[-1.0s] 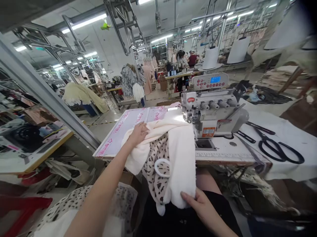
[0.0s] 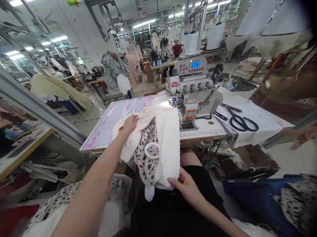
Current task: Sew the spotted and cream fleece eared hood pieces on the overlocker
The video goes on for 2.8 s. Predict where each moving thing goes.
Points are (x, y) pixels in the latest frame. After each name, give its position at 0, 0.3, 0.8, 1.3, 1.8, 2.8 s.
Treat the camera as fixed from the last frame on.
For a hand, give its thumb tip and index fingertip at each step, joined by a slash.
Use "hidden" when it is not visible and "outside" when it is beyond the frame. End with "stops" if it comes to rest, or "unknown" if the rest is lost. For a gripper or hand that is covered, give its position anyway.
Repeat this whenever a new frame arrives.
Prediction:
cream fleece and spotted eared hood: (152, 142) (153, 140) (152, 143) (152, 133) (159, 138) (162, 139)
left hand: (137, 119)/(137, 117) (133, 123)/(131, 119) (142, 121)/(142, 119) unknown
right hand: (171, 178)/(168, 165) (174, 177)/(169, 162) (174, 175)/(168, 164) (174, 176)/(169, 172) (177, 181)/(174, 180) (186, 172)/(184, 186)

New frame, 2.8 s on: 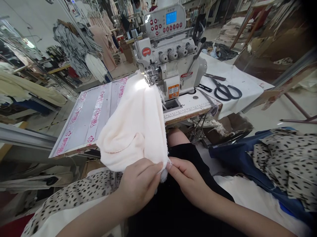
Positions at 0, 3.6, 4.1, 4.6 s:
cream fleece and spotted eared hood: (136, 128) (120, 106) (117, 94) (123, 102)
right hand: (166, 162)/(166, 178) (164, 110)/(156, 112) (158, 94)/(151, 96) (155, 106)/(154, 103)

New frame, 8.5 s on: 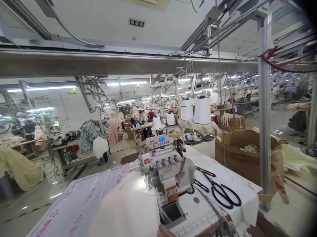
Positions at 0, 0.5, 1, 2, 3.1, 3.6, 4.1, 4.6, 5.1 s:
cream fleece and spotted eared hood: hidden hidden (125, 233) (139, 236) (135, 226) (132, 226) (135, 227) (133, 226) outside

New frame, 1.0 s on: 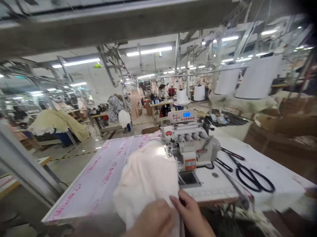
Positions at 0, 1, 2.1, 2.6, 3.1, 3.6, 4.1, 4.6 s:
cream fleece and spotted eared hood: (148, 181) (159, 187) (155, 179) (153, 179) (156, 180) (154, 179) (153, 188) (154, 205)
left hand: (178, 222)/(180, 216) (170, 158)/(170, 160) (173, 163)/(176, 158) (166, 168)/(168, 167) (170, 168)/(174, 168) (167, 195)/(170, 189) outside outside
right hand: (172, 197)/(178, 208) (174, 194)/(183, 205) (175, 188)/(183, 198) (177, 194)/(188, 205) (185, 209)/(189, 215) (178, 193)/(179, 187) outside/(169, 235) outside

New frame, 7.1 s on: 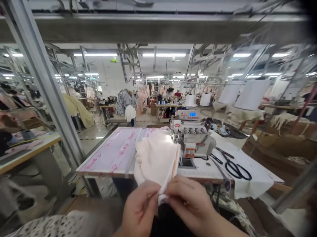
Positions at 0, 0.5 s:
right hand: (168, 199)/(163, 200) (170, 192)/(170, 197)

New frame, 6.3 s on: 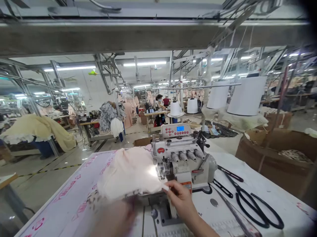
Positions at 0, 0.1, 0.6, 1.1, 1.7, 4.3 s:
cream fleece and spotted eared hood: (130, 174) (129, 174) (127, 176) (130, 173) (128, 168) outside
left hand: (141, 208)/(135, 218) (149, 212)/(147, 217) (157, 191)/(162, 190) (157, 194)/(162, 192) (152, 162)/(154, 163) (21, 219)/(43, 208)
right hand: (165, 186)/(164, 189) (165, 188)/(163, 189) (168, 191)/(165, 192) (170, 194)/(166, 195) (182, 205)/(180, 208) (148, 179)/(147, 175)

